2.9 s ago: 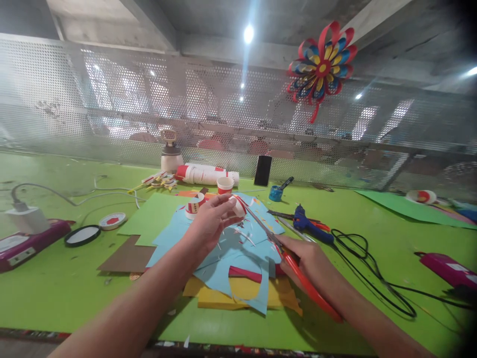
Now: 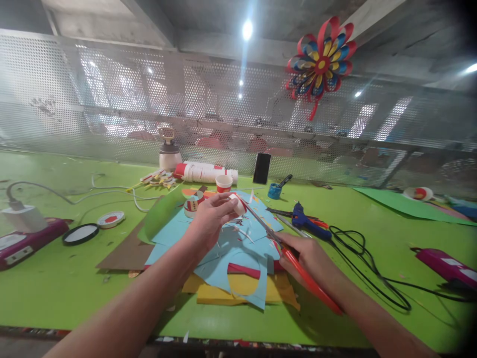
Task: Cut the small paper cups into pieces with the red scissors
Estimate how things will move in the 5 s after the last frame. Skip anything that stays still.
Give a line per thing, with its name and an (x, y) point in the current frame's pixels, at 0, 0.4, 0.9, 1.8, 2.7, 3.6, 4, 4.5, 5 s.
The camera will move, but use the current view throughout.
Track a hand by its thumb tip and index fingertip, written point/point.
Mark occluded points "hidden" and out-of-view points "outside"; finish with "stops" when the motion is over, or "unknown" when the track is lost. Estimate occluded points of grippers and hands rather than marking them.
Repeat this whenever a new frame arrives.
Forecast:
right hand: (282, 256)/(269, 255) (284, 255)/(267, 249) (283, 255)/(267, 251) (281, 253)/(263, 238) (278, 253)/(265, 247) (282, 253)/(266, 247) (278, 252)/(263, 236) (283, 255)/(263, 238) (280, 254)/(263, 243)

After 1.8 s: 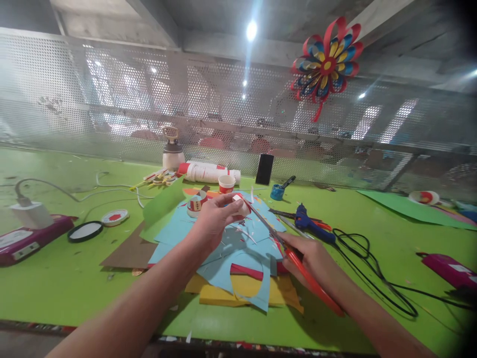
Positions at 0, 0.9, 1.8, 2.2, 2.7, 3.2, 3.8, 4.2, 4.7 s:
right hand: (284, 255)/(266, 239) (282, 255)/(268, 248) (285, 255)/(269, 248) (281, 254)/(266, 238) (286, 257)/(266, 239) (283, 256)/(266, 245) (285, 255)/(267, 244) (287, 257)/(266, 236) (282, 254)/(266, 238)

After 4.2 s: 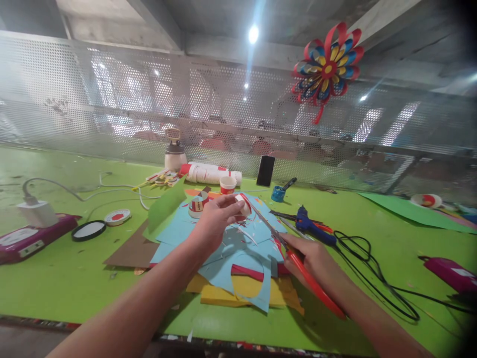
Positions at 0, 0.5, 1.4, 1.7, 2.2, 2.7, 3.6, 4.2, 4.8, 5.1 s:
right hand: (288, 258)/(268, 237) (283, 255)/(267, 239) (287, 257)/(268, 241) (283, 256)/(267, 243) (286, 258)/(268, 244) (285, 258)/(269, 248) (285, 257)/(269, 248) (282, 256)/(270, 251) (286, 257)/(269, 249) (283, 256)/(271, 254)

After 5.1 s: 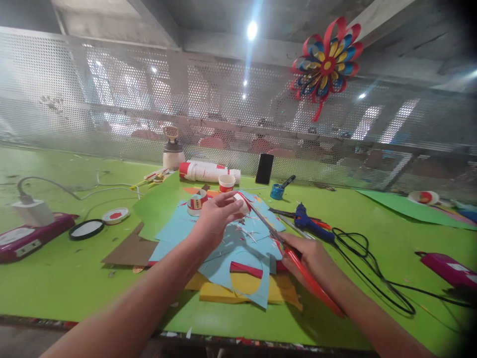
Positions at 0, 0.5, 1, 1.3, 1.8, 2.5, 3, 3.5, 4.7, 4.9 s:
right hand: (281, 253)/(270, 251) (281, 254)/(267, 246) (283, 254)/(266, 242) (281, 253)/(267, 245) (285, 255)/(270, 250) (283, 254)/(273, 255) (280, 249)/(267, 244) (278, 249)/(266, 241) (279, 250)/(267, 240) (280, 251)/(268, 245)

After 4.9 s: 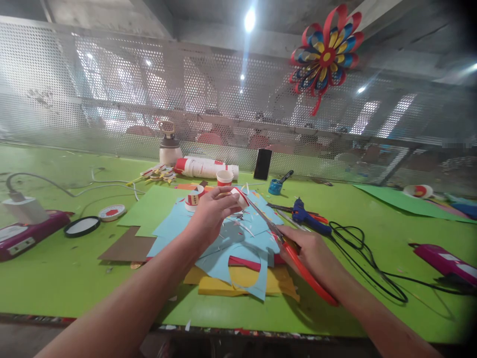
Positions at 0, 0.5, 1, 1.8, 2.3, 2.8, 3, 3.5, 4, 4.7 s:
red-handled scissors: (284, 244) (282, 241) (283, 242) (284, 244) (282, 241) (282, 240) (281, 238) (283, 239) (293, 225) (284, 229)
small red and white paper cup, cut down: (239, 199) (239, 197) (240, 197) (240, 200) (239, 196) (240, 196) (241, 196) (242, 198) (242, 196) (235, 188)
left hand: (243, 195)/(235, 191) (244, 195)/(236, 189) (245, 194)/(237, 189) (244, 196)/(236, 192) (245, 197)/(238, 188) (246, 197)/(240, 189) (246, 197)/(240, 190) (249, 198)/(242, 189) (239, 192)/(242, 181) (228, 179)/(234, 179)
right hand: (278, 244)/(266, 239) (279, 244)/(267, 237) (278, 245)/(265, 234) (280, 246)/(265, 236) (280, 243)/(267, 232) (278, 243)/(267, 234) (280, 243)/(270, 226) (281, 241)/(270, 225) (291, 229)/(282, 215) (284, 234)/(284, 226)

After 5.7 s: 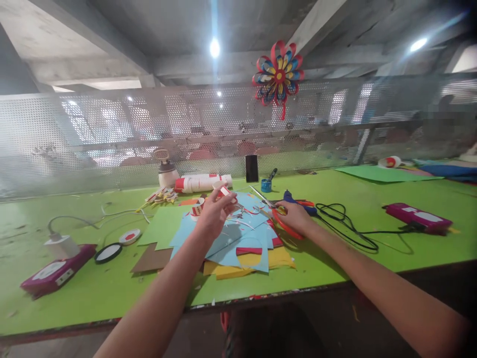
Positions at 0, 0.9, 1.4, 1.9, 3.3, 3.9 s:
small red and white paper cup, cut down: (227, 195) (240, 203) (248, 209) (234, 203) (227, 192) (227, 195)
left hand: (235, 193)/(231, 183) (253, 209)/(240, 197) (256, 209)/(250, 206) (237, 194)/(238, 196) (228, 192)/(228, 189) (227, 190)/(230, 185)
right hand: (272, 212)/(274, 207) (273, 216)/(275, 210) (272, 216)/(275, 211) (270, 208)/(271, 205) (266, 211)/(261, 213) (264, 210)/(262, 213)

